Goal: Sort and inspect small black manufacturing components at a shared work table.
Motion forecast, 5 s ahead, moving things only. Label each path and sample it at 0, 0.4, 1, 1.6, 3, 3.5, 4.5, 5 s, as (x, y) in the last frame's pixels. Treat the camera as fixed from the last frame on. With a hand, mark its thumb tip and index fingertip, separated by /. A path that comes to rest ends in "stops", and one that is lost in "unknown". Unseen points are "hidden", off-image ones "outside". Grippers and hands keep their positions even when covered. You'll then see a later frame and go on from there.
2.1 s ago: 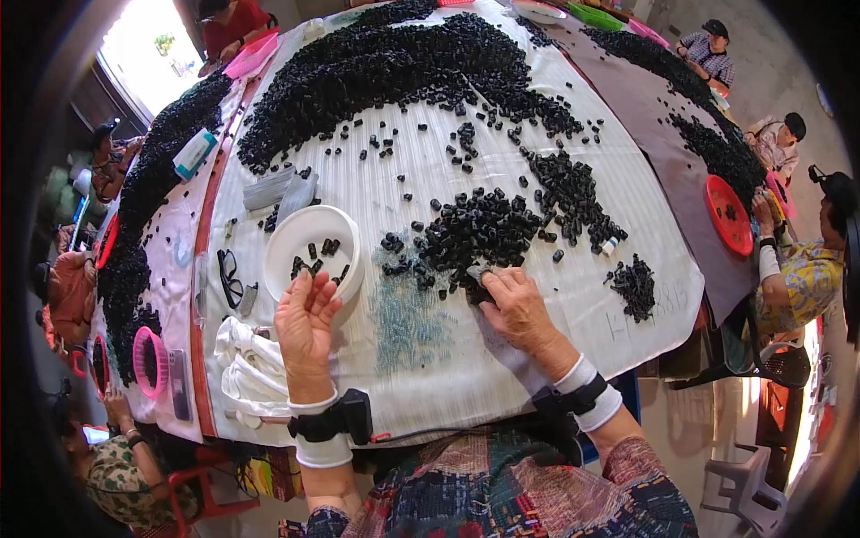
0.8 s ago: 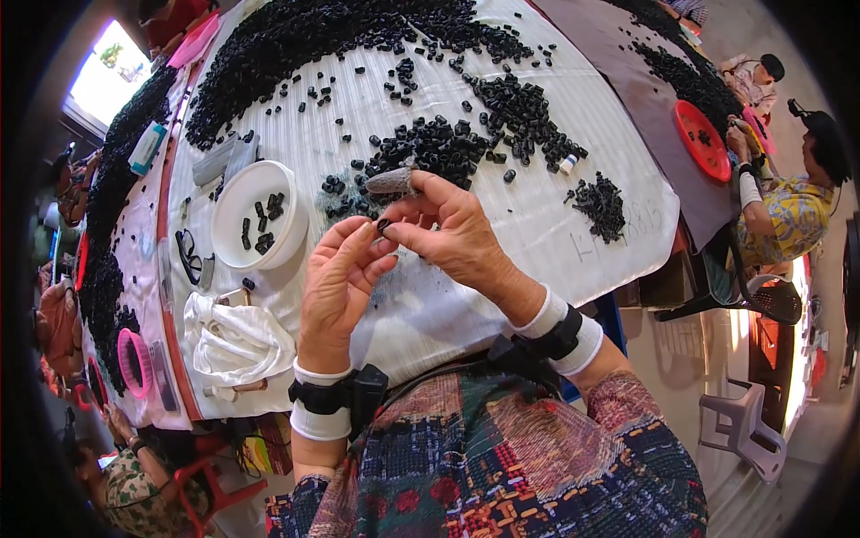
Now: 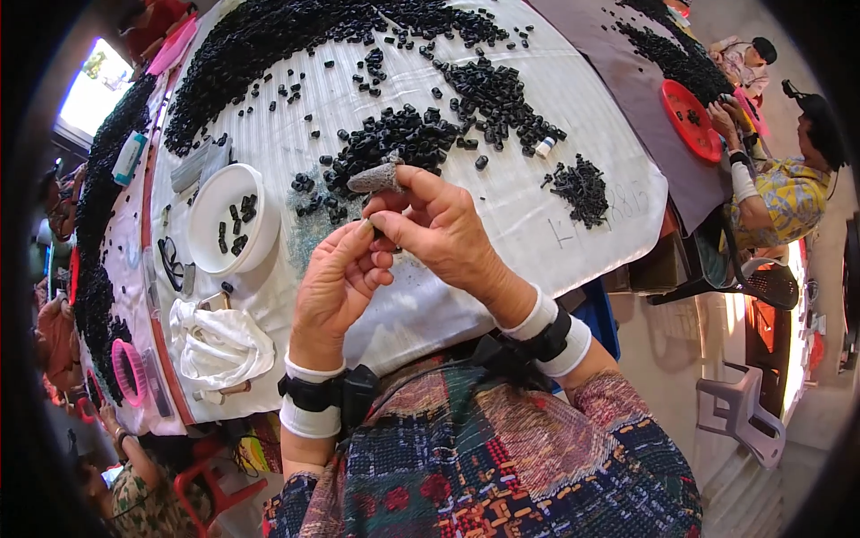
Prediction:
small black plastic cap: (375, 229) (404, 176) hidden hidden (372, 212) (364, 231) (362, 243) (359, 248)
left hand: (355, 228)/(373, 221) (382, 233)/(397, 228) (491, 322)/(476, 304) (486, 316)/(468, 299) (349, 220)/(354, 205) (353, 240)/(350, 231) (352, 252)/(354, 238) (353, 255)/(352, 244)
right hand: (383, 219)/(374, 182) (417, 165)/(414, 144) (454, 123)/(458, 110) (438, 151)/(444, 134) (382, 198)/(375, 170) (410, 192)/(405, 165) (417, 220)/(404, 204) (467, 183)/(460, 159)

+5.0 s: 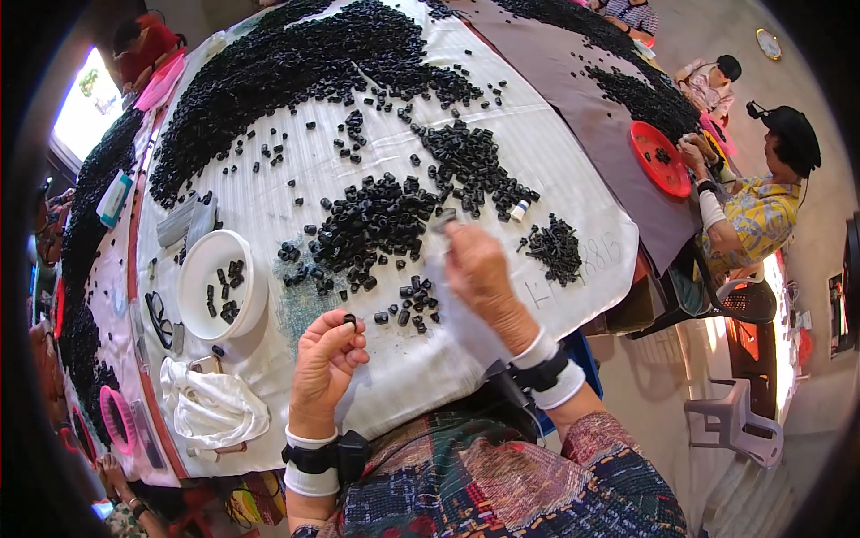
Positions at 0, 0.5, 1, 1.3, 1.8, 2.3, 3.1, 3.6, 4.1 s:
small black plastic cap: (349, 319) (366, 316) (351, 323) (353, 324) (356, 325) (360, 324) (341, 337) (346, 352) (353, 338)
left hand: (344, 326)/(343, 315) (359, 325)/(360, 312) (346, 331)/(347, 320) (348, 331)/(349, 321) (351, 333)/(353, 323) (355, 331)/(358, 321) (342, 349)/(337, 335) (345, 363)/(338, 347) (348, 348)/(346, 333)
right hand: (448, 251)/(441, 229) (535, 228)/(535, 213) (466, 235)/(468, 219) (463, 247)/(461, 226) (427, 274)/(419, 258) (443, 307)/(435, 294) (428, 296)/(416, 276) (375, 319)/(359, 299) (382, 322)/(365, 299)

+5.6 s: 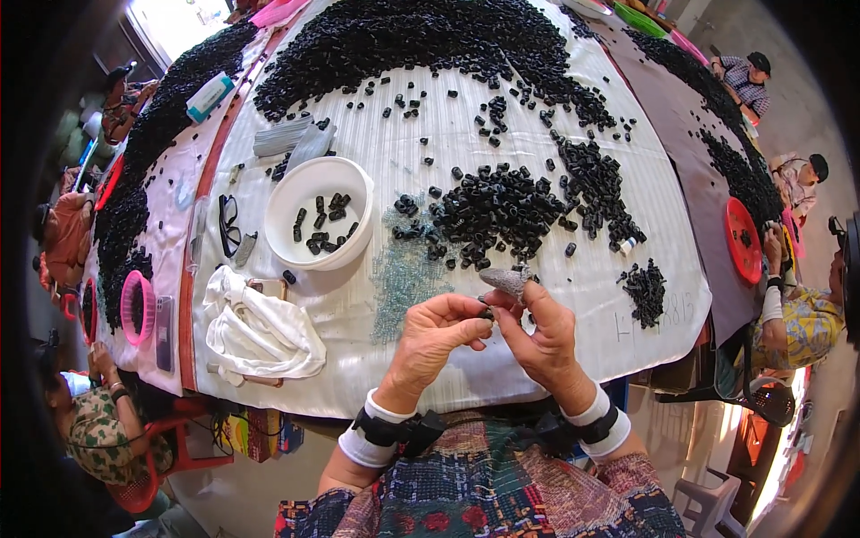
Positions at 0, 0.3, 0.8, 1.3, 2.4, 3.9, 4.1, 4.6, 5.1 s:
small black plastic cap: (485, 315) (485, 316) (461, 300) (461, 309) (501, 316) (491, 316) (487, 305) (488, 315) (495, 316)
left hand: (483, 324)/(482, 310) (482, 322)/(482, 309) (456, 310)/(457, 299) (456, 317)/(456, 304) (498, 327)/(495, 312) (483, 320)/(484, 318) (478, 315)/(480, 312) (484, 320)/(486, 317) (488, 320)/(491, 318)
right hand: (501, 310)/(498, 283) (501, 311)/(496, 286) (536, 291)/(536, 274) (525, 295)/(517, 280) (515, 314)/(520, 288) (505, 329)/(506, 313) (487, 334)/(502, 300) stops

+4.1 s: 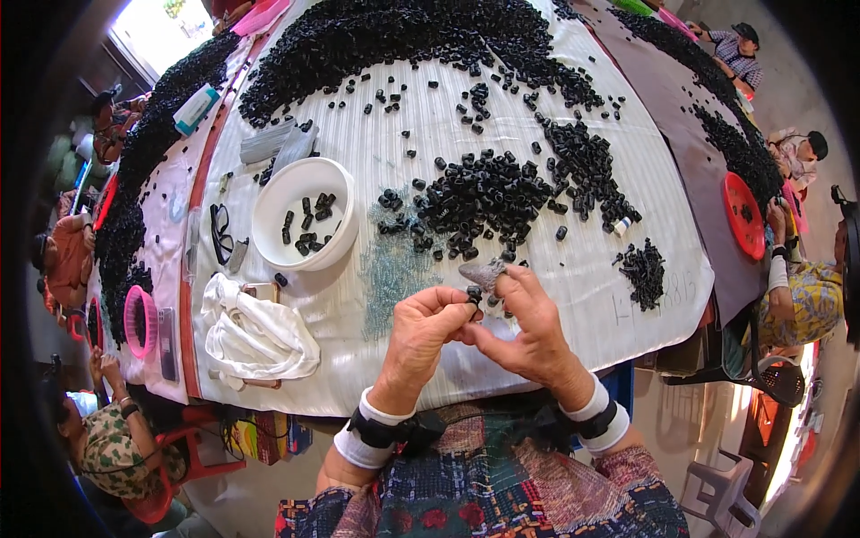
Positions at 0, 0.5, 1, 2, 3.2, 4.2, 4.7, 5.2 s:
small black plastic cap: (474, 293) (477, 304) (483, 305) (486, 313) (348, 232) hidden hidden hidden
left hand: (467, 304)/(469, 302) (473, 309)/(475, 307) (477, 309)/(480, 307) (475, 307)/(480, 307) (341, 241)/(358, 238) (334, 254)/(331, 238) (354, 268)/(361, 257) (456, 307)/(463, 308)
right hand: (476, 323)/(489, 288) (472, 326)/(485, 298) (475, 324)/(487, 293) (482, 322)/(497, 298) (505, 301)/(513, 281) (520, 295)/(518, 275) (499, 299)/(491, 281) (472, 329)/(468, 303)

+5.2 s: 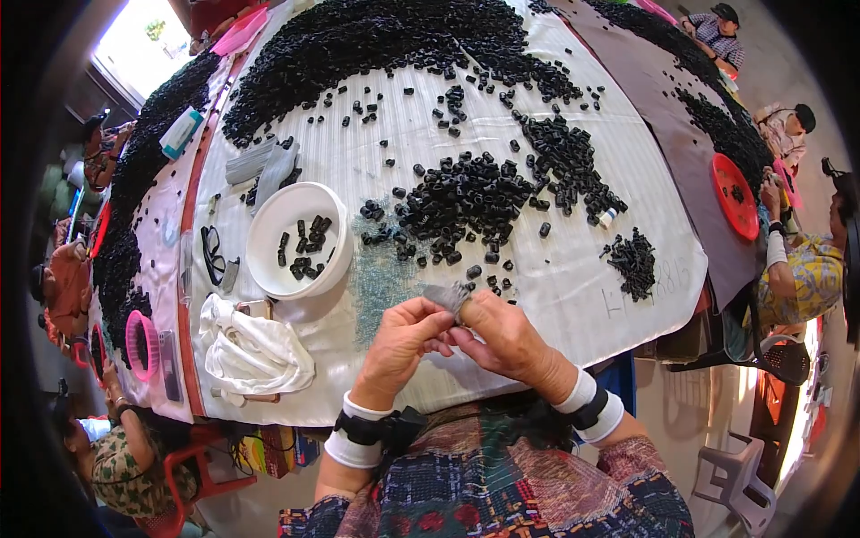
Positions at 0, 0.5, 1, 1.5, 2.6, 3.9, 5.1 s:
small black plastic cap: (454, 320) (393, 300) (388, 301) (399, 301) (437, 312) (471, 312) (442, 305)
left hand: (443, 312)/(451, 312) (389, 308)/(393, 295) (380, 307)/(385, 294) (392, 309)/(394, 295) (432, 318)/(433, 308) (471, 323)/(469, 308) (439, 314)/(439, 304)
right hand: (460, 332)/(453, 308) (477, 296)/(467, 280) (475, 301)/(464, 280) (479, 288)/(469, 270) (478, 301)/(470, 264) (482, 311)/(479, 280) (559, 263)/(557, 241)

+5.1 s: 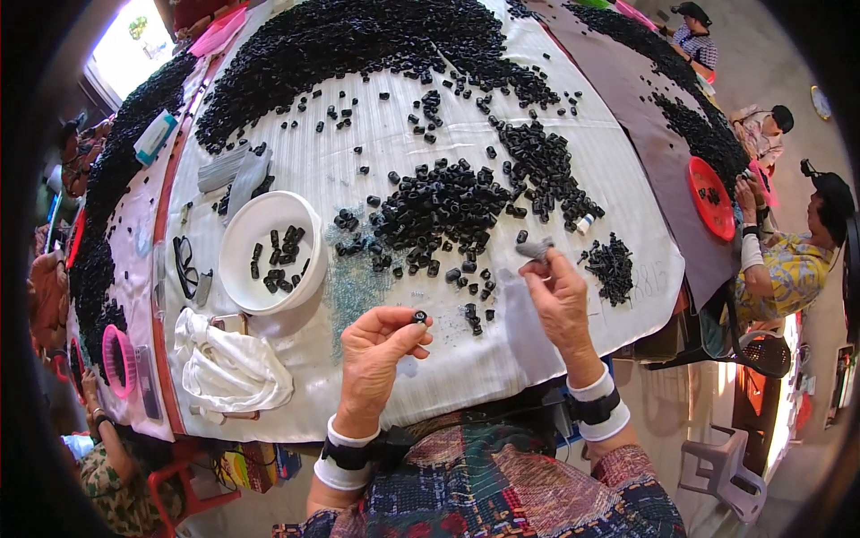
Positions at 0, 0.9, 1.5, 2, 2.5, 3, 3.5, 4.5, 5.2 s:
small black plastic cap: (419, 317) (434, 326) (456, 323) (453, 324) (456, 328) (454, 328) (452, 327) (448, 326) (452, 331)
left hand: (417, 326)/(416, 316) (431, 336)/(431, 326) (449, 334)/(451, 318) (447, 335)/(449, 319) (449, 339)/(450, 323) (452, 340)/(450, 325) (450, 332)/(452, 327) (444, 328)/(445, 327) (439, 324)/(448, 328)
right hand: (535, 270)/(533, 248) (495, 299)/(489, 278) (475, 320)/(469, 303) (467, 315)/(463, 284) (471, 321)/(473, 287) (468, 322)/(469, 301) (467, 322)/(468, 306) (442, 347)/(453, 321) (448, 339)/(459, 320)

